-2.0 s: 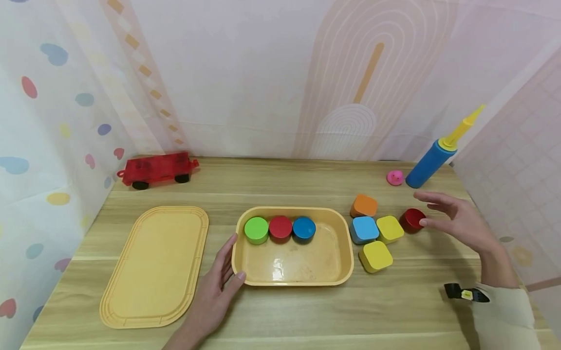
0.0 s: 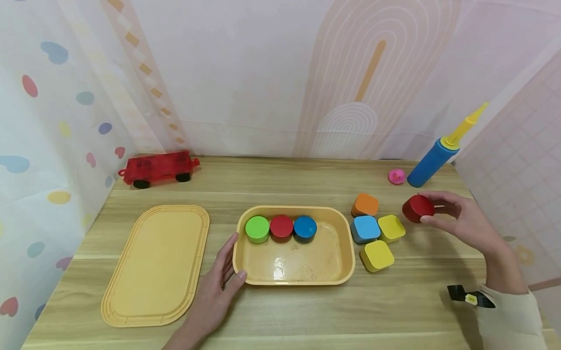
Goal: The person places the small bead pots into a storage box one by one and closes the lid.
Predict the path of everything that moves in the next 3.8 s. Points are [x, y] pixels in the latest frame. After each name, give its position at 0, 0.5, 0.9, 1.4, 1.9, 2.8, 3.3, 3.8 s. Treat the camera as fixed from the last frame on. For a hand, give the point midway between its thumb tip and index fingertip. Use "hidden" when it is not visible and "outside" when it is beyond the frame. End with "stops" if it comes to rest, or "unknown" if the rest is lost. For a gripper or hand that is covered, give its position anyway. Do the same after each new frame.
red round bead pot: [419, 208] [405, 209] [389, 213] [371, 219] [349, 228] [335, 229] [330, 231] [329, 230]
right hand: [406, 206] [392, 206] [377, 211] [357, 218] [335, 226] [320, 229] [315, 232] [312, 231]

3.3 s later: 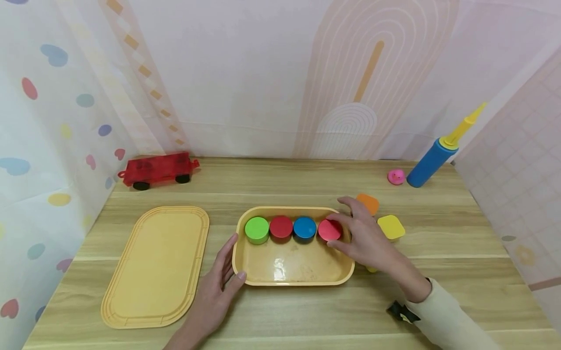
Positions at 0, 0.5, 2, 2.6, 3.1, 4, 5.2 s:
yellow square bead pot: [372, 269] [372, 269] [372, 269] [372, 269] [377, 256] [378, 263] [381, 264]
right hand: [315, 233] [312, 231] [342, 226] [360, 245] [362, 254] [364, 262] [367, 262]

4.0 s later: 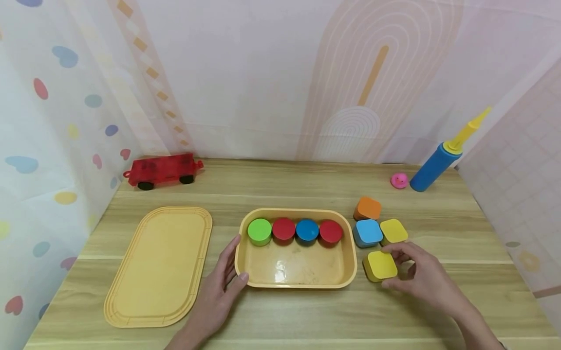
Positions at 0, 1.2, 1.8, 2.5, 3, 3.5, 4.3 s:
yellow square bead pot: [380, 266] [383, 268] [394, 249] [350, 249] [318, 255] [294, 260] [272, 265]
right hand: [366, 266] [369, 266] [382, 248] [337, 246] [307, 254] [280, 260] [260, 265]

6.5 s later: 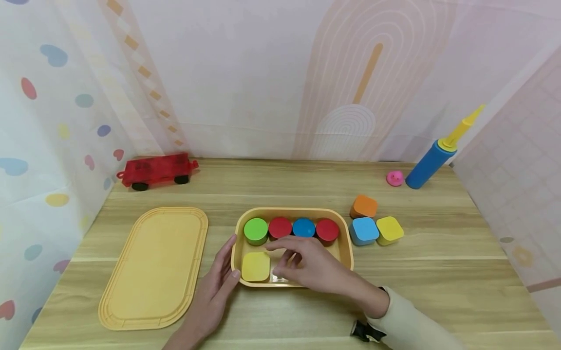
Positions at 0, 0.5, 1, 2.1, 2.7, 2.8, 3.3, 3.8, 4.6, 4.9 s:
yellow square bead pot: [389, 230] [389, 230] [389, 230] [389, 230] [389, 230] [390, 231] [391, 233] [398, 231] [408, 222] [398, 225]
right hand: [257, 259] [273, 256] [305, 244] [376, 215] [373, 224] [373, 225] [374, 229] [383, 228] [394, 219] [384, 222]

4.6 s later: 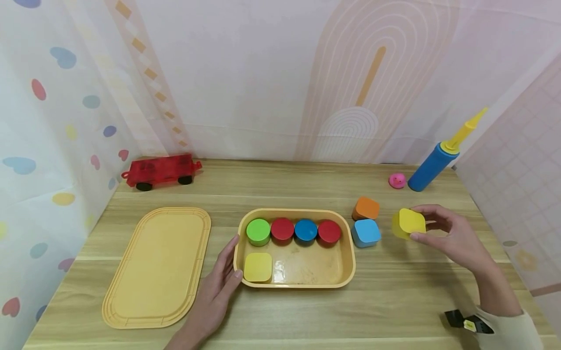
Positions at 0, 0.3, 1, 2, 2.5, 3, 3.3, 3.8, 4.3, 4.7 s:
yellow square bead pot: [409, 224] [400, 226] [367, 239] [324, 249] [309, 254] [297, 260] [293, 265] [288, 265] [284, 270] [284, 269]
right hand: [396, 221] [386, 224] [353, 237] [310, 247] [295, 255] [282, 259] [278, 264] stops

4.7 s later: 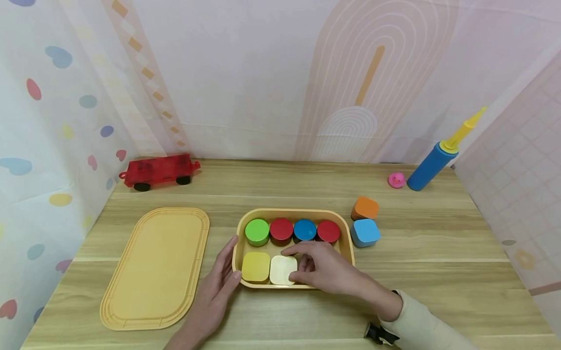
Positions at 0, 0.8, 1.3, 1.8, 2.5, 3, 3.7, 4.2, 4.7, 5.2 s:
right hand: [273, 265] [284, 255] [302, 245] [328, 235] [350, 227] [352, 229] [355, 237] [355, 241] [360, 234] [363, 228]

